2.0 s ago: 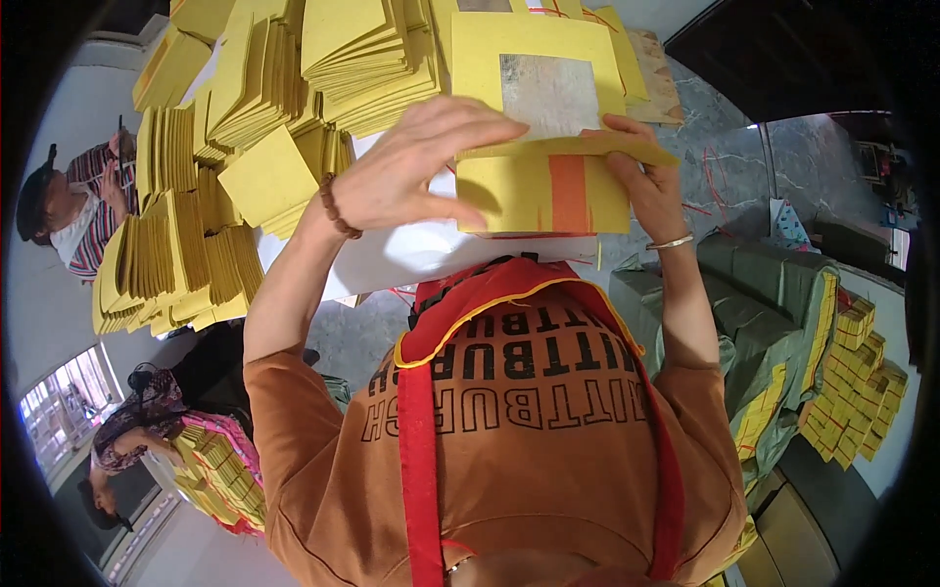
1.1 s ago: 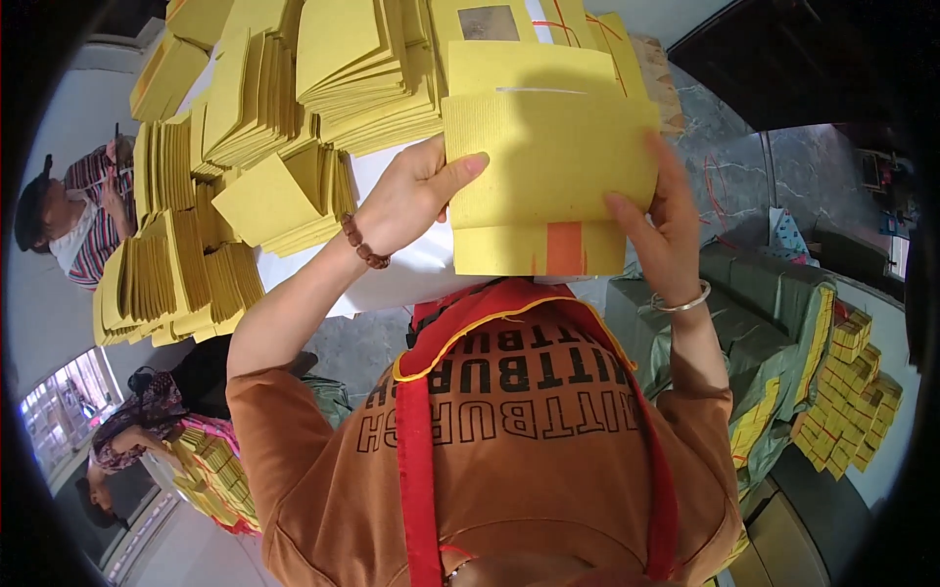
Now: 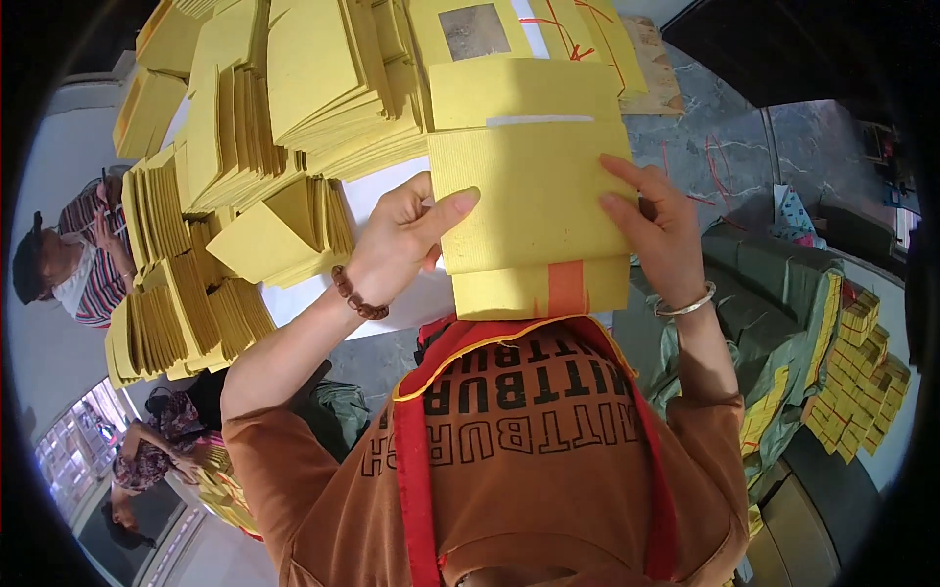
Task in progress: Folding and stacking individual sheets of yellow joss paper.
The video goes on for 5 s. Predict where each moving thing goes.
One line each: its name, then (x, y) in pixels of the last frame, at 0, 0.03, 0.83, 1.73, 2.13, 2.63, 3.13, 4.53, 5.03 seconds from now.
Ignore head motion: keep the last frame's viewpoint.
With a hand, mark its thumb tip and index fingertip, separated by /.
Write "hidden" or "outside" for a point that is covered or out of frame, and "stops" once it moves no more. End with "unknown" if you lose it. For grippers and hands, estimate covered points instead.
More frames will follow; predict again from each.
yellow joss paper sheet with silver foil: (532, 194) (531, 194) (530, 192) (533, 188) (533, 174) (259, 281) (296, 221) hidden hidden
stack of folded yellow joss paper: (282, 232) (282, 232) (282, 232) (282, 232) (282, 232) (282, 232) (303, 247) (308, 260) (332, 245)
left hand: (469, 196)/(469, 208) (468, 196)/(468, 208) (439, 189)/(430, 156) (559, 269)/(559, 181) (546, 230)/(565, 172) (268, 309)/(262, 284) (287, 247)/(297, 213) (298, 280)/(291, 245) (345, 291)/(328, 246)
right hand: (608, 204)/(605, 163) (608, 203)/(604, 162) (606, 195)/(603, 165) (556, 279)/(570, 193) (731, 201)/(701, 143) (680, 258)/(659, 270) (500, 313)/(500, 315) (344, 258)/(364, 184) (362, 265)/(357, 200)

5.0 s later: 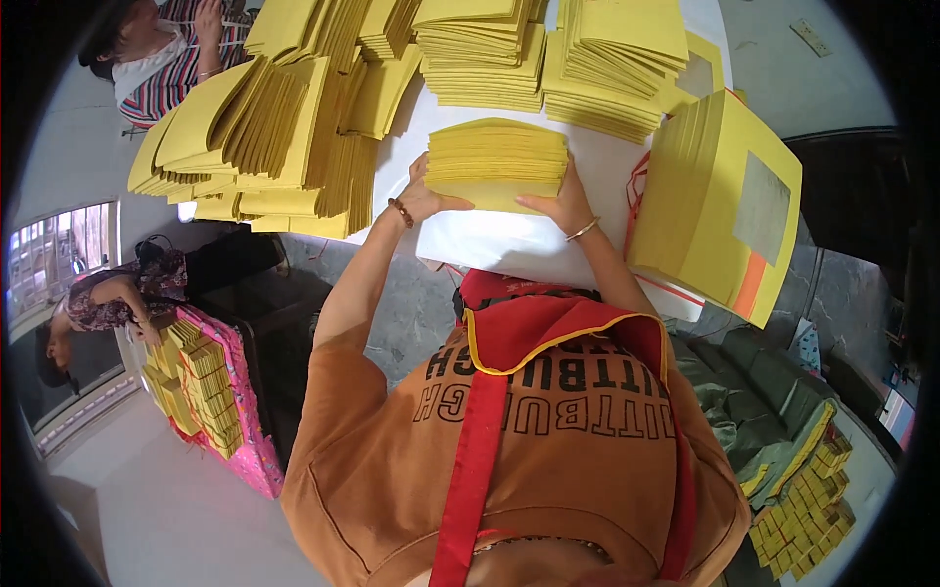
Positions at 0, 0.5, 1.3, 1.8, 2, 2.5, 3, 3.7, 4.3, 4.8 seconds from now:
stack of folded yellow joss paper: (496, 164) (500, 137) (508, 183) (509, 186) (508, 189) (510, 185) (523, 181) (510, 171) (513, 178) (498, 155)
left hand: (469, 217)/(467, 167) (492, 183)/(474, 136) (503, 220)/(476, 167) (508, 218)/(495, 167) (507, 229)/(497, 175) (501, 226)/(463, 147) (509, 214)/(513, 123) (470, 190)/(454, 140) (479, 199)/(474, 151) (454, 179)/(443, 138)
right hand: (520, 199)/(545, 139) (528, 181)/(529, 149) (583, 139)/(544, 116) (512, 219)/(545, 137) (511, 217)/(540, 141) (513, 215)/(535, 156) (511, 207)/(532, 152) (566, 214)/(573, 153) (535, 203)/(565, 161) (529, 164)/(539, 155)

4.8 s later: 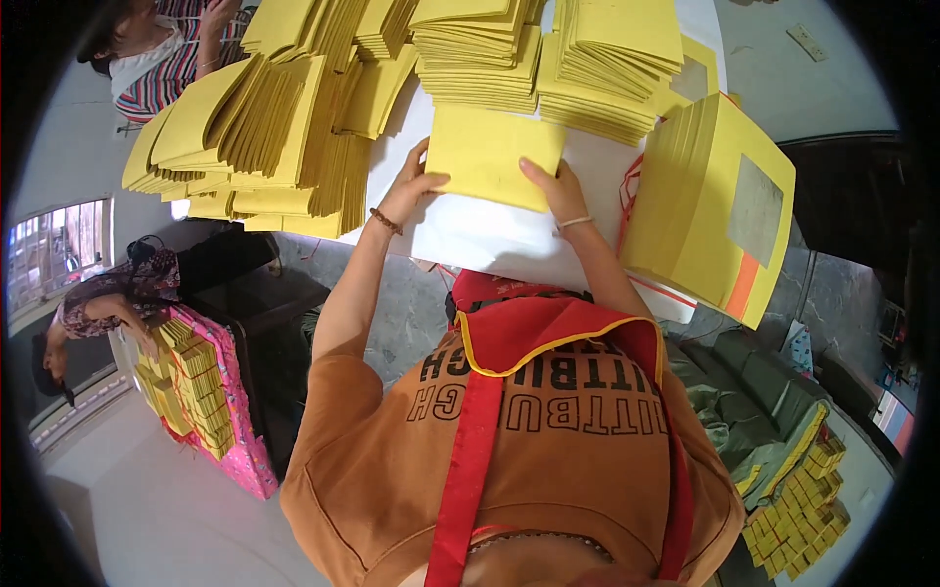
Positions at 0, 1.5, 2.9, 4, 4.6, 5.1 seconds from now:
stack of folded yellow joss paper: (493, 156) (477, 133) (476, 121) stops
left hand: (449, 179)/(438, 138) (489, 160)/(490, 127) (480, 168)/(482, 117) (678, 281)/(705, 253) (698, 253)/(696, 247) (692, 238)/(684, 233)
right hand: (524, 165)/(534, 156) (534, 129)/(527, 130) (601, 305)/(584, 251) (748, 275)/(738, 257) (801, 282)/(744, 268) (748, 276)/(751, 252)

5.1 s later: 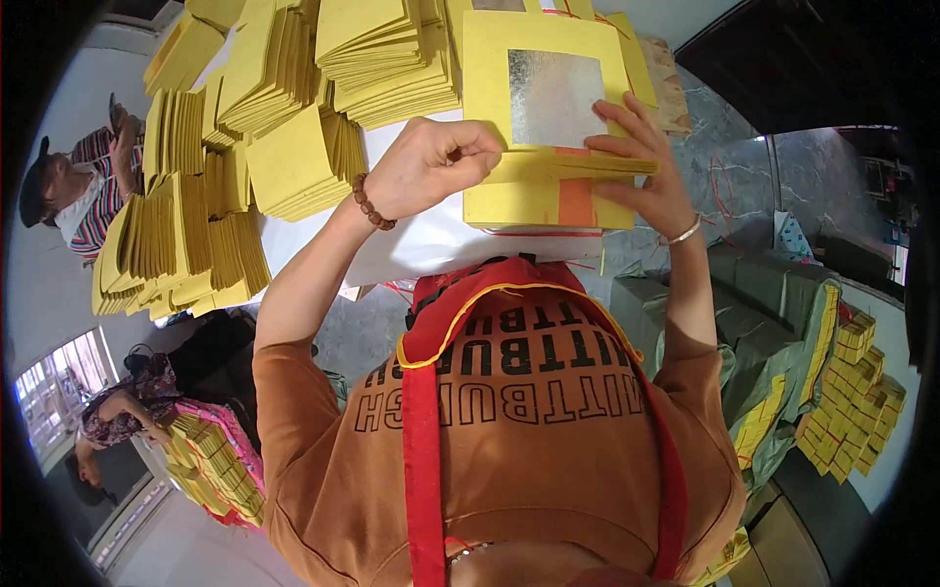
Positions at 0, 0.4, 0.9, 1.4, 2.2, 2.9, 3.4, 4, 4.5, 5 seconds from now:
yellow joss paper sheet with silver foil: (549, 112) (552, 106) (550, 155) (546, 110) (537, 115) (539, 117) (539, 113) (540, 106) (384, 171) (296, 158)
left hand: (489, 169)/(487, 168) (484, 154)/(520, 124) (481, 205)/(494, 176) (489, 130)/(496, 129) (485, 135)/(495, 139) (510, 152)/(522, 99) (561, 203)/(580, 120) (566, 172)/(584, 117) (378, 198)/(404, 159) (287, 185)/(298, 146)
right hand: (609, 174)/(594, 146) (615, 162)/(604, 146) (611, 222)/(603, 200) (611, 143)/(616, 107) (603, 142)/(603, 121) (602, 129)/(602, 117) (590, 191)/(599, 149) (626, 207)/(624, 143) (667, 147)/(651, 104) (633, 156)/(613, 128)

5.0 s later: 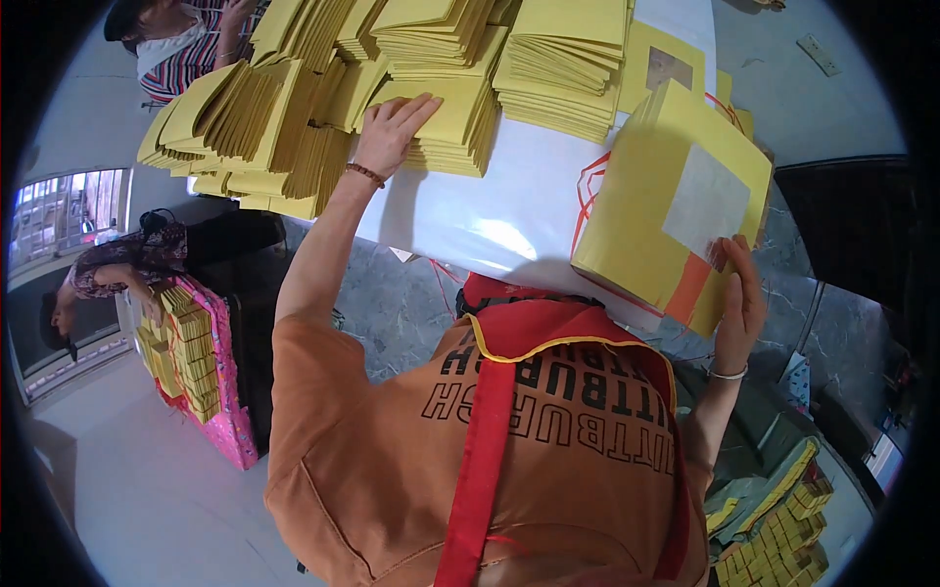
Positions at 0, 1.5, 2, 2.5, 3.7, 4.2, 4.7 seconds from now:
yellow joss paper sheet with silver foil: (429, 109) (436, 126) (437, 128) (452, 121) stops
left hand: (405, 129)/(436, 99) (451, 151)/(453, 117) (454, 159)/(462, 117) (437, 142)/(474, 144) (446, 156)/(457, 148) (450, 163)/(459, 154) (454, 168)/(465, 152)

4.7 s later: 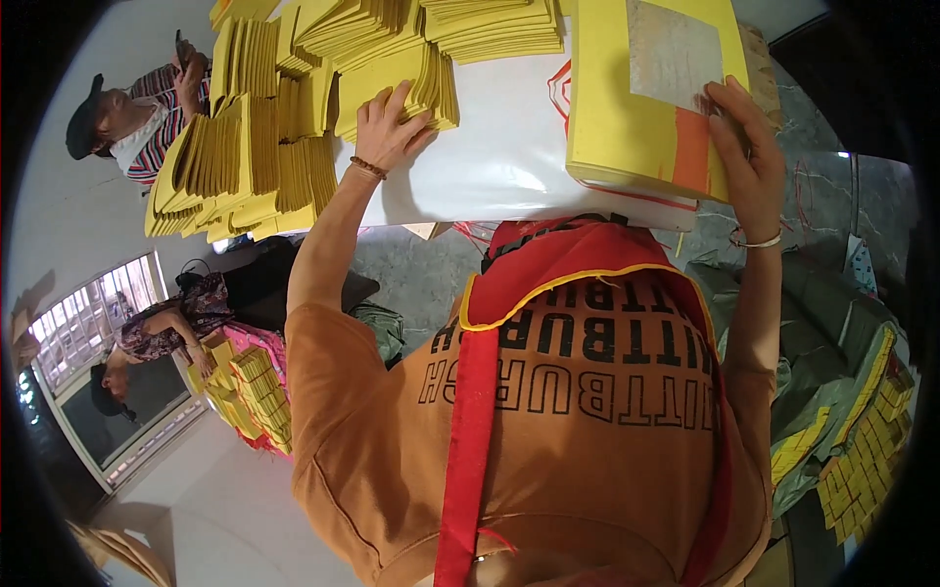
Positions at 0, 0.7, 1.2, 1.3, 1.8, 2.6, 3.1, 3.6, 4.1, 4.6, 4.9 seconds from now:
left hand: (429, 131)/(431, 111) (425, 133)/(442, 112) (464, 104)/(466, 67) (526, 109)/(538, 78) (624, 179)/(655, 132) (628, 112)/(621, 113) (630, 174)/(671, 153) (634, 177)/(656, 137) (635, 151)/(662, 139) (633, 186)/(664, 141) (629, 183)/(660, 139)
right hand: (717, 122)/(714, 91) (715, 123)/(714, 92) (713, 127)/(712, 95) (710, 127)/(710, 96) (703, 138)/(695, 119) (704, 162)/(697, 118) (710, 151)/(701, 111) (728, 133)/(709, 111) (722, 139)/(707, 115) (725, 132)/(708, 113) (726, 132)/(707, 113)

